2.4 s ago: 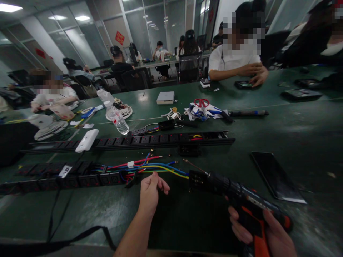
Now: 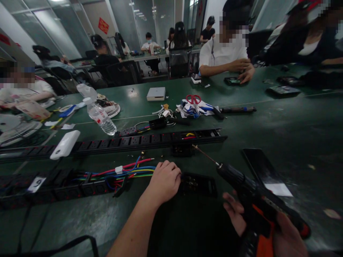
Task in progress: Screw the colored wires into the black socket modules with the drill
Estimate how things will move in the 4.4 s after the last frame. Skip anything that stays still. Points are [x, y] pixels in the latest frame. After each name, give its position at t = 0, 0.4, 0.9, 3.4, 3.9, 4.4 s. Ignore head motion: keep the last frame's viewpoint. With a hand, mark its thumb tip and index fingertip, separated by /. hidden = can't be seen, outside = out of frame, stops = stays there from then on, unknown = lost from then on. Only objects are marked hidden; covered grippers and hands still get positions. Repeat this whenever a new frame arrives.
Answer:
black and orange cordless drill: [259, 206] [247, 198] [246, 196] hidden hidden [248, 256]
left hand: [180, 175]/[181, 177] [180, 178]/[184, 180] [179, 178]/[189, 177] [180, 179]/[189, 177] [180, 179]/[189, 177] [179, 178]/[185, 179]
right hand: [272, 208]/[241, 195] [258, 193]/[234, 181] [254, 191]/[230, 178] unknown

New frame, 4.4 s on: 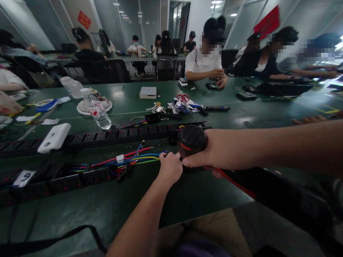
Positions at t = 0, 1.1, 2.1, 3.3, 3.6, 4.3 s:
black and orange cordless drill: [236, 177] [254, 154] [257, 162] [255, 159] stops
left hand: [178, 160]/[182, 161] [193, 168]/[186, 159] stops
right hand: [184, 164]/[191, 165] [221, 158]/[219, 159] [222, 162]/[220, 166] [220, 161]/[212, 164] [219, 159]/[212, 163] [214, 163]/[213, 163]

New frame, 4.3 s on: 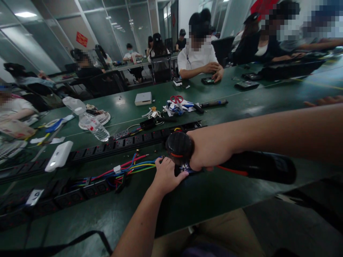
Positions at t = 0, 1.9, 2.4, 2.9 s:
black and orange cordless drill: [233, 163] hidden [242, 170] [247, 177]

